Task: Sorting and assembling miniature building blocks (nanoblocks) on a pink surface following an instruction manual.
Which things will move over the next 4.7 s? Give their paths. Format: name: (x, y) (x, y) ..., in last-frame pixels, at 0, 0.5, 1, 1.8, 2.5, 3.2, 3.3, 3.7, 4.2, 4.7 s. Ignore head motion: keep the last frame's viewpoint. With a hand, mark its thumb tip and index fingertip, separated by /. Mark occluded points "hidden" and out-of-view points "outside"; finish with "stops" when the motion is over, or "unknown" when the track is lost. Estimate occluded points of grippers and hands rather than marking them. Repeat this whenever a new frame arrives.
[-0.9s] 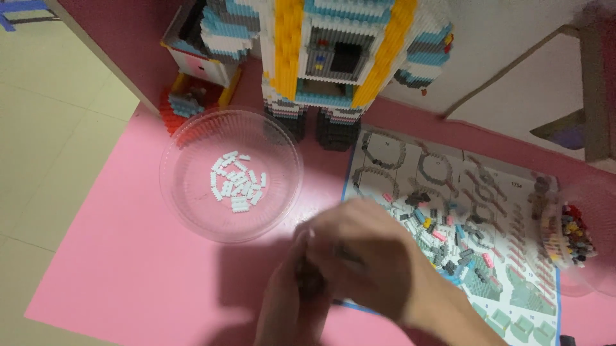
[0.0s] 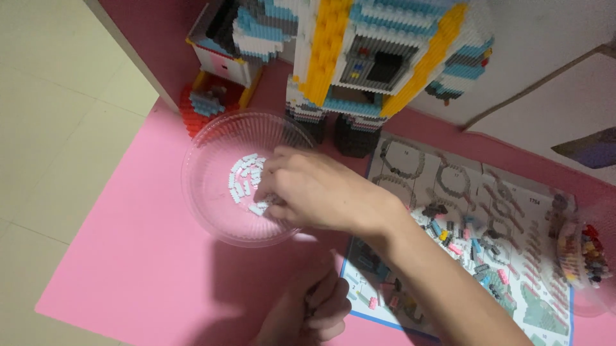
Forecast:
clear plastic dish: (252, 179) (257, 183) (264, 183) (271, 196) (267, 199) (263, 191) stops
bunch of white blocks: (251, 183) (254, 186) (255, 192) (257, 209) (260, 207) hidden hidden hidden (257, 205) (257, 205)
bunch of grey blocks: (310, 303) (312, 303) (187, 319) hidden hidden hidden hidden (291, 178) (280, 176) (280, 176)
left hand: (337, 260)/(312, 296) (336, 254)/(310, 296) (175, 251)/(185, 321) (265, 93)/(249, 158) (277, 110)/(269, 150) (301, 132)/(275, 159) (300, 137)/(281, 158) (303, 136)/(276, 161) (280, 115)/(245, 160) (316, 291)/(339, 283)
right hand: (272, 207)/(284, 206) (261, 171)/(278, 176) (246, 185)/(267, 188) (236, 285)/(255, 177) (272, 248)/(267, 205) (228, 280)/(252, 211) (230, 280)/(249, 207) (232, 292)/(251, 213) (233, 289)/(247, 196) (412, 254)/(401, 250)

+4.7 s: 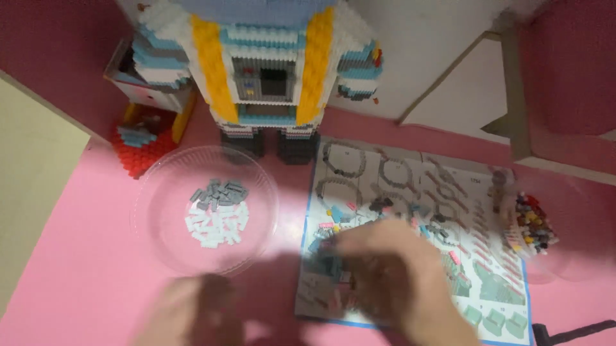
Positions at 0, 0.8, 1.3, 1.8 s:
left hand: (262, 299)/(287, 287) (362, 257)/(352, 265) (333, 249)/(336, 248) (338, 238)/(338, 272)
right hand: (344, 249)/(336, 246) (377, 241)/(382, 231) (383, 237)/(391, 231) (389, 216)/(386, 201)

